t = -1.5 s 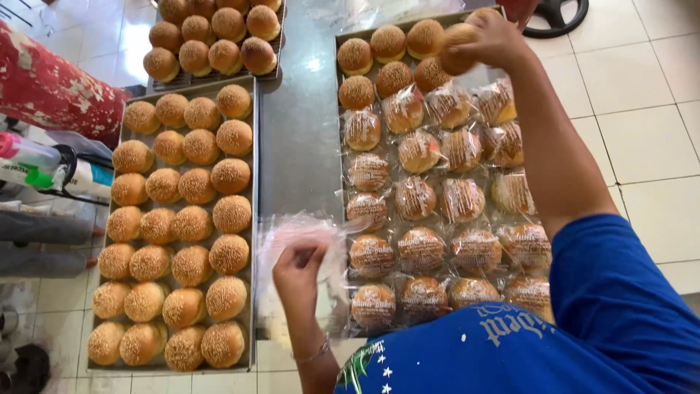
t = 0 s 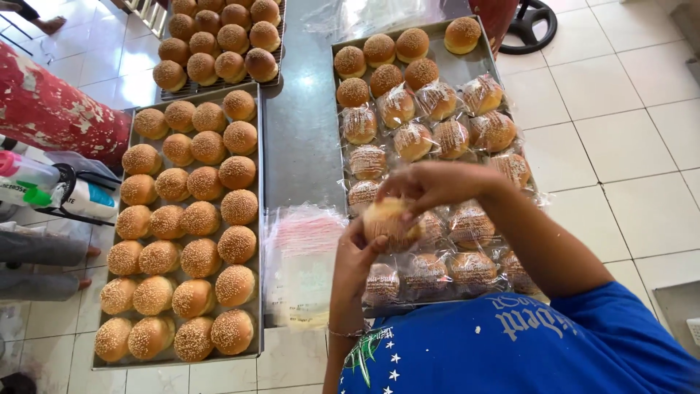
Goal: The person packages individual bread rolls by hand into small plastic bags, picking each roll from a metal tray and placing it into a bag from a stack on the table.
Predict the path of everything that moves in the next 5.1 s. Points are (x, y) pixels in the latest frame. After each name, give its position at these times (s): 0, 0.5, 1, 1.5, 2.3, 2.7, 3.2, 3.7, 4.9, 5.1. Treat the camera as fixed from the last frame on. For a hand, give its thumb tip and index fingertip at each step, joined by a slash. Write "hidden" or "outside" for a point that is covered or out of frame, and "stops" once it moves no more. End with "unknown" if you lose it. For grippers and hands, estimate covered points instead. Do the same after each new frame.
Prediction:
sesame bread roll: (389, 223) (365, 224) (362, 216) (365, 220) (355, 199) (356, 205) (365, 192) (371, 195) (379, 201) (410, 125)
clear printed plastic bag: (387, 228) (363, 222) (362, 216) (364, 219) (355, 197) (355, 203) (364, 190) (370, 193) (378, 201) (409, 123)
left hand: (392, 236)/(380, 213) (334, 198)/(342, 199) (361, 199)/(349, 200) (362, 201)/(357, 204) (315, 191)/(316, 199) (317, 192)/(320, 200) (334, 188)/(329, 192) (337, 187)/(339, 196) (310, 235)/(294, 231) (318, 269)/(278, 265)
right hand: (402, 216)/(383, 201) (373, 201)/(376, 211) (352, 199)/(353, 202) (362, 198)/(367, 205) (374, 178)/(374, 179) (365, 191)/(365, 187) (388, 177)/(391, 172) (399, 177)/(399, 181) (397, 209)/(398, 195) (427, 135)/(416, 124)

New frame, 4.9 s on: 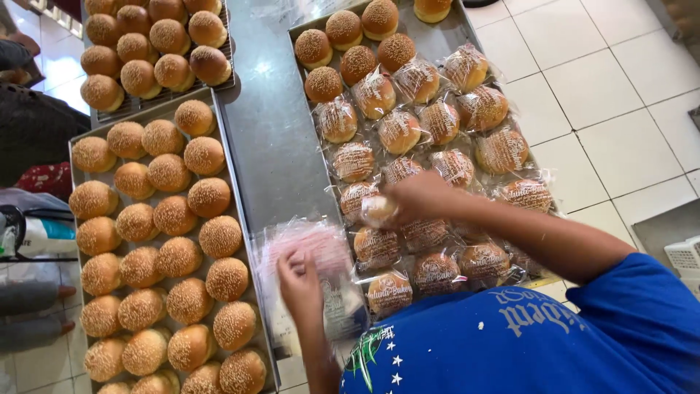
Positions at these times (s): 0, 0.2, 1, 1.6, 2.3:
sesame bread roll: (380, 210) (402, 126) (442, 30) stops
clear printed plastic bag: (378, 210) (400, 124) (443, 30) stops
sesame bread roll: (396, 51) (396, 51) (396, 51) (398, 19) (401, 200)
clear printed plastic bag: hidden hidden hidden (321, 254) (387, 262)
left hand: (311, 258)/(292, 255) (325, 288)/(281, 290) (295, 304)/(290, 309) (318, 255)/(312, 254) (388, 238)/(381, 231)
right hand: (400, 215)/(397, 199) (424, 135)/(406, 121) (391, 31)/(399, 40) (392, 33)/(404, 9) (408, 190)/(384, 175)

